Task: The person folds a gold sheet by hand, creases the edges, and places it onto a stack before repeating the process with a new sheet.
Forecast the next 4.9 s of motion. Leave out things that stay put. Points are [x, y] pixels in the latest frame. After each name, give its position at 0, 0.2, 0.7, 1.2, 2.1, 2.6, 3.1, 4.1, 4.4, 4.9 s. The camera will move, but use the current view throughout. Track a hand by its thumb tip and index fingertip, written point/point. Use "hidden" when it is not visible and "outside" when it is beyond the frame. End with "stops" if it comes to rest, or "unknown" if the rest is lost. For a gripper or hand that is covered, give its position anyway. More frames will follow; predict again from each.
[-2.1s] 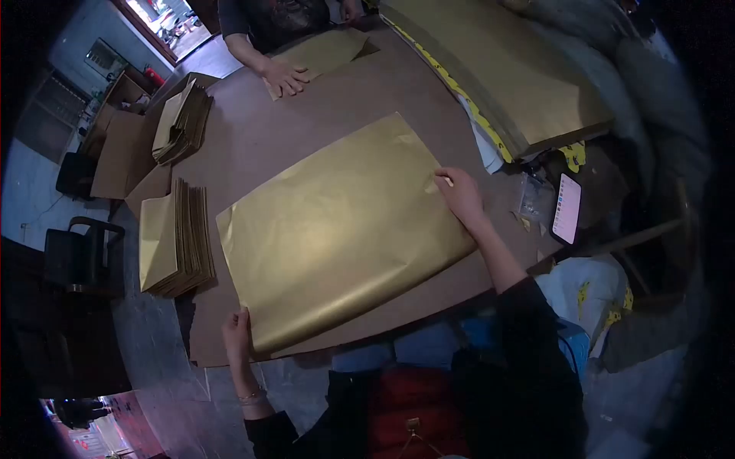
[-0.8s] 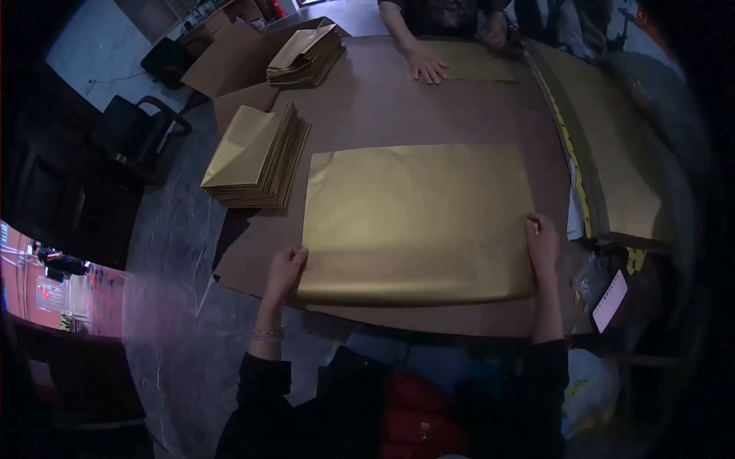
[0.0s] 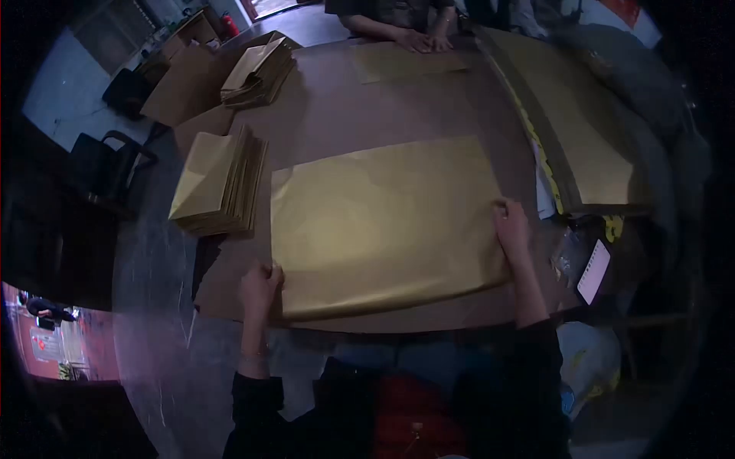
gold paper sheet: [388, 226] [390, 224] [393, 223] [381, 225] [415, 226] [407, 225] [409, 224] [418, 228] [412, 226] [411, 225]
left hand: [275, 269]/[266, 270] [279, 258]/[278, 237] [329, 259]/[312, 242] [344, 262]/[323, 229] [343, 269]/[335, 221] [338, 266]/[331, 221] [340, 267]/[329, 218] [348, 282]/[331, 216] stops
right hand: [498, 209]/[500, 202] [498, 209]/[500, 203] [497, 208]/[499, 201] [497, 208]/[501, 198] [518, 214]/[517, 208] [608, 264]/[607, 260] [613, 262]/[611, 258] [456, 263]/[467, 237] [594, 254]/[598, 247] [612, 252]/[612, 246]

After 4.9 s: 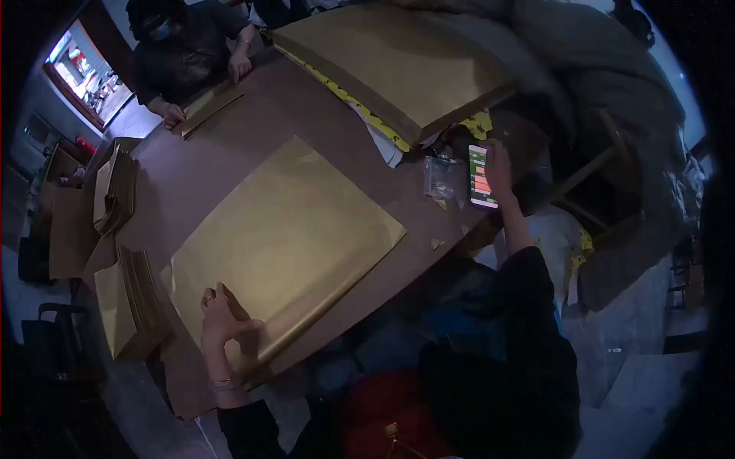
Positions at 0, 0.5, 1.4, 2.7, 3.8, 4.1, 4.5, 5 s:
left hand: [260, 330]/[215, 285] [259, 330]/[216, 285] [266, 328]/[253, 297] [282, 352]/[252, 297] [281, 358]/[254, 313] [261, 373]/[230, 345] [248, 384]/[232, 363] [249, 386]/[234, 362]
right hand: [488, 147]/[487, 142] [497, 159]/[496, 159] [294, 297]/[282, 281] [496, 189]/[496, 183] [317, 322]/[304, 296] [356, 258]/[354, 229] [350, 261]/[351, 231] [263, 395]/[247, 374]

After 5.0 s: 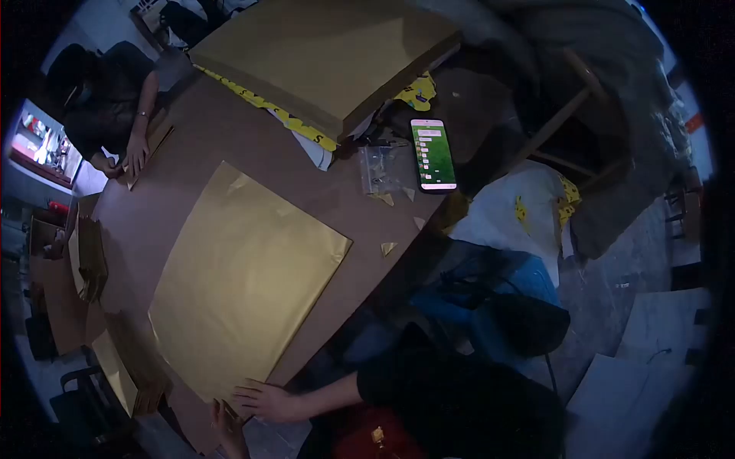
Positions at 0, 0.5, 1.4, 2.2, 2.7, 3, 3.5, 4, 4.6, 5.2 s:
gold paper sheet: [241, 283] [241, 283] [239, 283] [240, 284] [259, 270] [263, 272] [239, 291] [190, 336] [188, 335] [186, 342]
left hand: [242, 419]/[223, 401] [236, 419]/[214, 416] [282, 383]/[262, 365] [304, 371]/[277, 354] [309, 371]/[285, 349] [317, 367]/[290, 350] [307, 364]/[290, 346] [308, 373]/[298, 358] [246, 401]/[228, 394] [247, 405]/[230, 400]
right hand: [260, 421]/[241, 405] [299, 357]/[280, 331] [337, 269]/[336, 235] [321, 234]/[338, 229] [358, 258]/[367, 260] [372, 258]/[365, 254] [352, 278]/[347, 262] [199, 382]/[183, 366] [226, 384]/[204, 369] [219, 392]/[197, 382]

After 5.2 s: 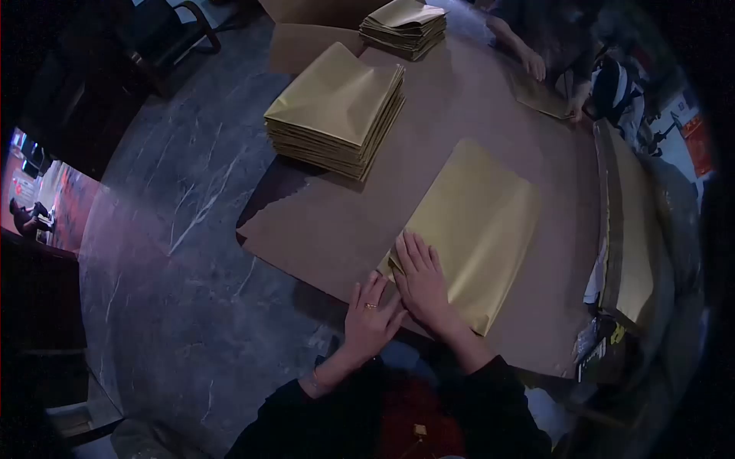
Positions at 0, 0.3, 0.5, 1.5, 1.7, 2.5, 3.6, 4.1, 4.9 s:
left hand: [402, 314]/[398, 292] [399, 313]/[393, 289] [399, 314]/[392, 287] [400, 316]/[388, 281] stops
right hand: [398, 273]/[399, 240] [395, 274]/[398, 241] [394, 276]/[398, 243] [388, 283]/[392, 248] [391, 283]/[394, 248] [390, 282]/[395, 248] [390, 283]/[397, 248] [389, 283]/[399, 247] [421, 290]/[441, 257]

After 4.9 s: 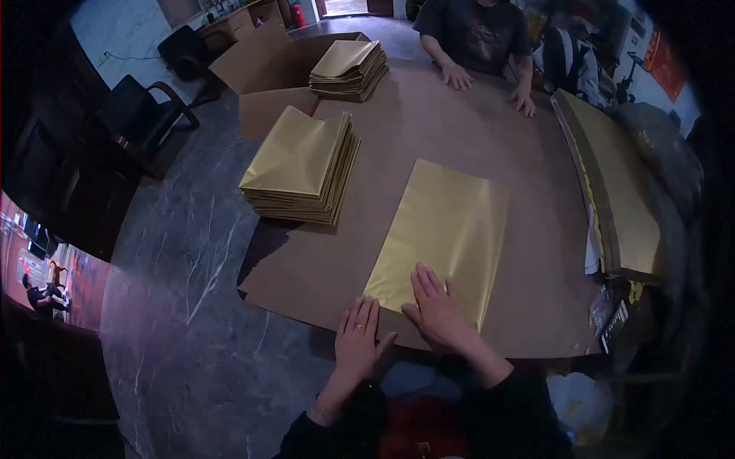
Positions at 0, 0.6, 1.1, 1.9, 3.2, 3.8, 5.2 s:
left hand: [395, 334]/[375, 302] [394, 334]/[375, 302] [394, 334]/[375, 303] [393, 334]/[381, 304] [414, 310]/[389, 304] [431, 316]/[386, 295] [414, 310]/[384, 294]
right hand: [406, 308]/[417, 274] [451, 279]/[463, 251] [480, 254]/[498, 231] [489, 247]/[500, 226] [487, 248]/[496, 230] [500, 221]/[505, 205] [480, 354]/[476, 338]

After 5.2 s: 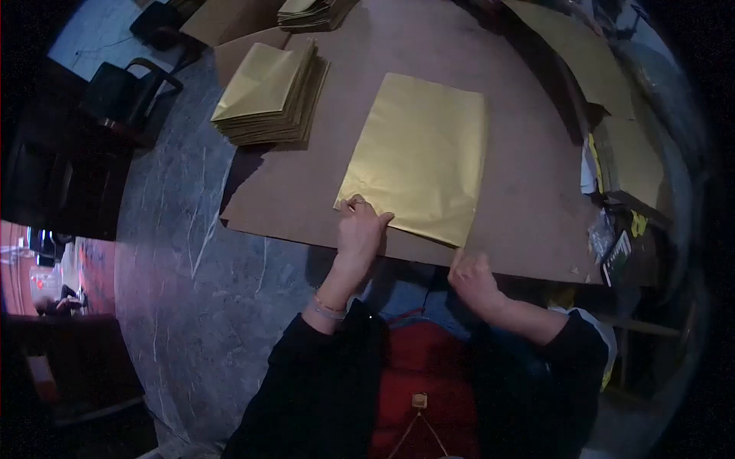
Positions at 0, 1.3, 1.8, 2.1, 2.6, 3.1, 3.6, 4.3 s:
left hand: [390, 219]/[358, 204] [419, 232]/[365, 206] [459, 278]/[474, 248] [462, 264]/[465, 233] [346, 205]/[328, 208] [334, 200]/[326, 206] [332, 200]/[323, 207] [338, 203]/[329, 207]
right hand: [465, 267]/[460, 249] [494, 157]/[488, 135] [490, 131]/[489, 114] [489, 132]/[490, 114] [487, 176]/[493, 153] [454, 253]/[458, 215] [450, 244]/[449, 233] [449, 244]/[449, 231]

